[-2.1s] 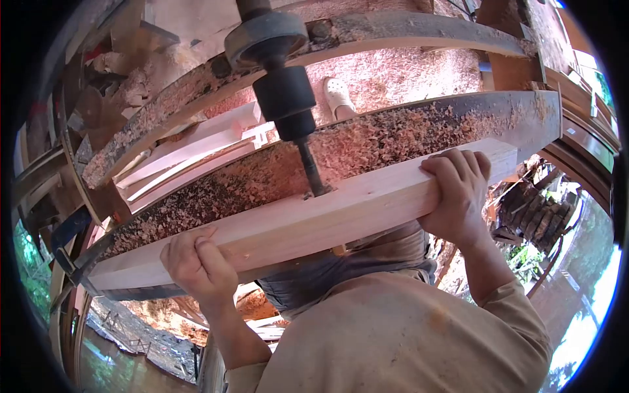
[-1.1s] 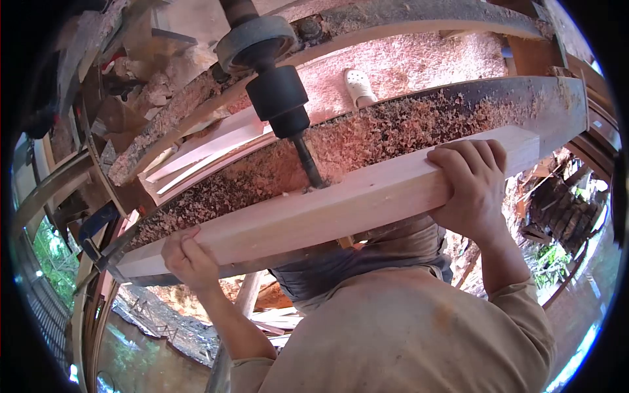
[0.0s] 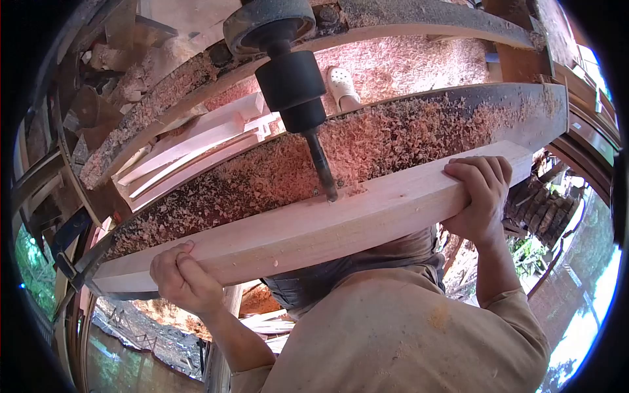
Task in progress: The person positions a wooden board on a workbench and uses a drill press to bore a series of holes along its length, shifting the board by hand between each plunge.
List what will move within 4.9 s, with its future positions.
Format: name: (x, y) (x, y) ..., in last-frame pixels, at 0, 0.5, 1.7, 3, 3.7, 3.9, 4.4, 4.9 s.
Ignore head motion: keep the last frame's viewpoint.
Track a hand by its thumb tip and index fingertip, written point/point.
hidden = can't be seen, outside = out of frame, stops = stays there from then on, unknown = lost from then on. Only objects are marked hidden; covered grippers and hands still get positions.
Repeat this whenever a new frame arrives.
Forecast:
long pale wooden board: (310, 228) (316, 222) (304, 222) (291, 231) (307, 222) (315, 222) (300, 225) (305, 224)
left hand: (180, 254)/(186, 242) (177, 240)/(186, 233) (174, 243)/(184, 234) (168, 253)/(178, 244) (157, 254)/(166, 244) (168, 255)/(177, 246) (154, 263)/(158, 249) (100, 262)/(110, 254)
right hand: (449, 191)/(452, 168) (447, 184)/(452, 163) (444, 182)/(451, 161) (429, 187)/(438, 164) (429, 184)/(430, 163) (447, 179)/(448, 157) (429, 188)/(429, 164) (432, 185)/(433, 162)

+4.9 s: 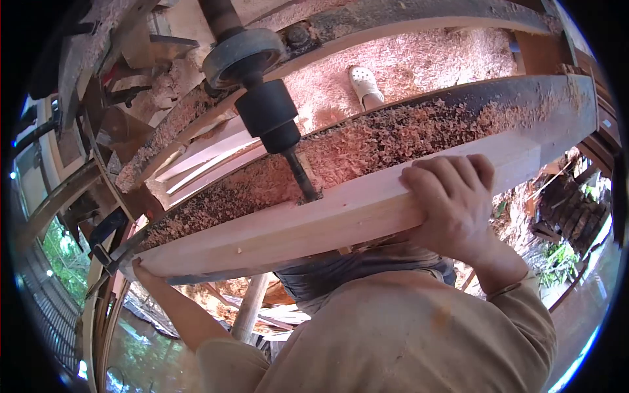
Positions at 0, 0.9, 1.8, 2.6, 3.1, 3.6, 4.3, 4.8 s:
long pale wooden board: (310, 226) (315, 233) (311, 234) (311, 232) (316, 236) (318, 216) (353, 242) (331, 255)
left hand: (135, 252)/(144, 245) (140, 256)/(147, 252) (145, 260)/(152, 254) (137, 254)/(144, 249) (135, 255)/(141, 252) (135, 253)/(141, 248) (176, 288)/(178, 272) (199, 288)/(199, 275)
right hand: (418, 197)/(413, 175) (406, 210)/(418, 167) (426, 209)/(428, 170) (426, 200)/(434, 166) (407, 205)/(417, 174) (400, 217)/(400, 178) (468, 218)/(510, 174) (413, 267)/(421, 246)

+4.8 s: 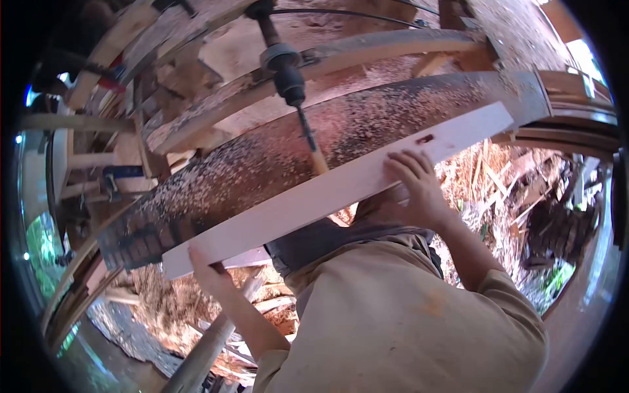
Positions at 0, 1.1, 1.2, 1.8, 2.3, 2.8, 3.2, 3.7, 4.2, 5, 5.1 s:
long pale wooden board: (319, 196) (330, 175) (331, 170) (331, 173) (334, 171) (327, 167) (322, 163) (317, 156) (319, 150) (326, 171) (327, 171)
left hand: (187, 248)/(190, 244) (158, 254)/(169, 242) (158, 249)/(169, 234) (160, 247)/(169, 230) (159, 246)/(168, 227) (159, 240)/(168, 223) (156, 234)/(167, 217) (154, 227)/(166, 213) (153, 220)/(164, 206) (173, 243)/(187, 230) (174, 243)/(188, 230)
right hand: (390, 201)/(387, 158) (403, 141)/(398, 120) (402, 141)/(397, 118) (401, 140)/(396, 117) (401, 139)/(396, 117) (398, 137)/(393, 114) (396, 136)/(391, 109) (398, 131)/(390, 105) (396, 127)/(387, 102) (402, 139)/(394, 118) (398, 145)/(390, 123)

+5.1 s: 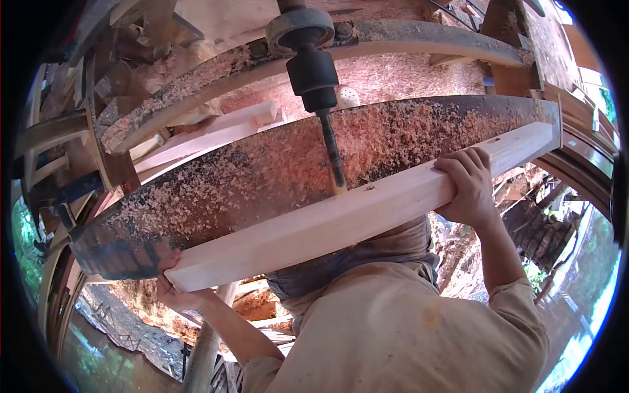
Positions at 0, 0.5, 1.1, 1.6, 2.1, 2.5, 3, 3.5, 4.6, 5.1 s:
long pale wooden board: (354, 215) (353, 208) (349, 206) (356, 201) (351, 195) (347, 186) (348, 181) (350, 178) (353, 211) (349, 209)
left hand: (156, 278)/(170, 261) (151, 270)/(162, 256) (150, 269)/(160, 254) (147, 269)/(155, 244) (146, 261)/(156, 237) (141, 250)/(151, 227) (137, 237)/(149, 216) (136, 235)/(146, 214) (152, 273)/(157, 252) (146, 273)/(153, 248)
right hand: (439, 187)/(440, 164) (436, 182)/(437, 158) (434, 180)/(437, 156) (433, 180)/(436, 151) (434, 174)/(436, 142) (434, 166)/(434, 134) (427, 167)/(434, 135) (429, 167)/(435, 141) (431, 187)/(430, 162) (432, 185)/(430, 159)

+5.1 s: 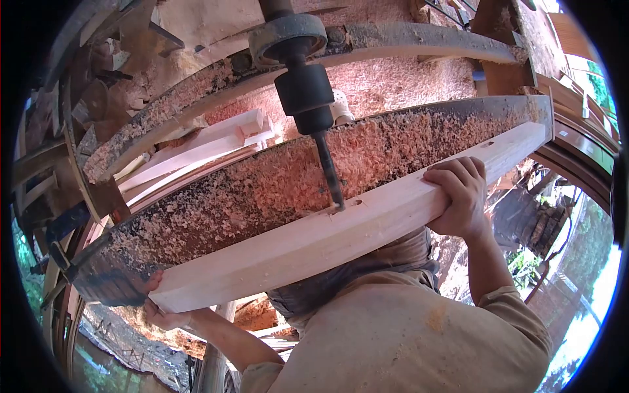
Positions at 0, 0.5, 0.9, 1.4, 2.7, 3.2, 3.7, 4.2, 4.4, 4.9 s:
long pale wooden board: (349, 230) (349, 225) (350, 219) (350, 211) (353, 235) (352, 231) (349, 230) (350, 224) (348, 222) (346, 213)
left hand: (146, 302)/(150, 277) (141, 295)/(146, 272) (136, 288)/(142, 264) (129, 281)/(137, 255) (143, 303)/(150, 281) (141, 302)/(147, 278) (141, 300)/(145, 276) (136, 294)/(141, 271) (133, 293)/(139, 268) (125, 281)/(131, 257)
right hand: (432, 199)/(431, 175) (428, 194)/(428, 169) (425, 188)/(430, 149) (424, 187)/(430, 138) (447, 192)/(456, 167) (447, 187)/(455, 165) (447, 186)/(455, 163) (445, 183)/(453, 159) (442, 182)/(451, 151) (440, 177)/(450, 143)

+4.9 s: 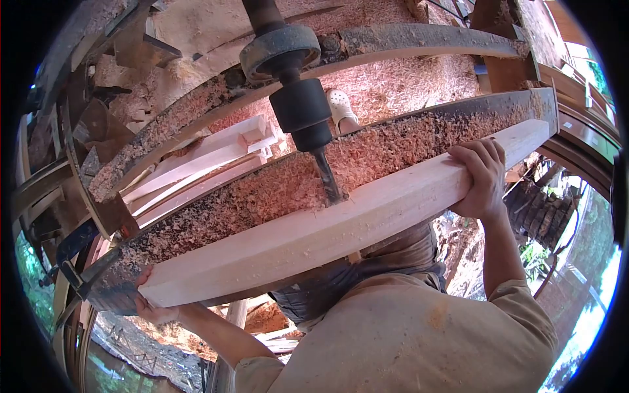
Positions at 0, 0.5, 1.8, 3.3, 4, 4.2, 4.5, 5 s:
long pale wooden board: (349, 223) (359, 249) (360, 234) (351, 218) (360, 229) (357, 225) (350, 226) (363, 218)
left hand: (137, 293)/(142, 269) (162, 313)/(167, 295) (146, 303)/(150, 281) (136, 292)/(140, 267) (144, 298)/(148, 275) (140, 297)/(142, 272) (144, 297)/(147, 271) (138, 297)/(142, 271)
right hand: (443, 182)/(453, 148) (447, 201)/(457, 177) (447, 193)/(455, 167) (451, 182)/(462, 156) (450, 189)/(459, 163) (449, 187)/(459, 162) stops

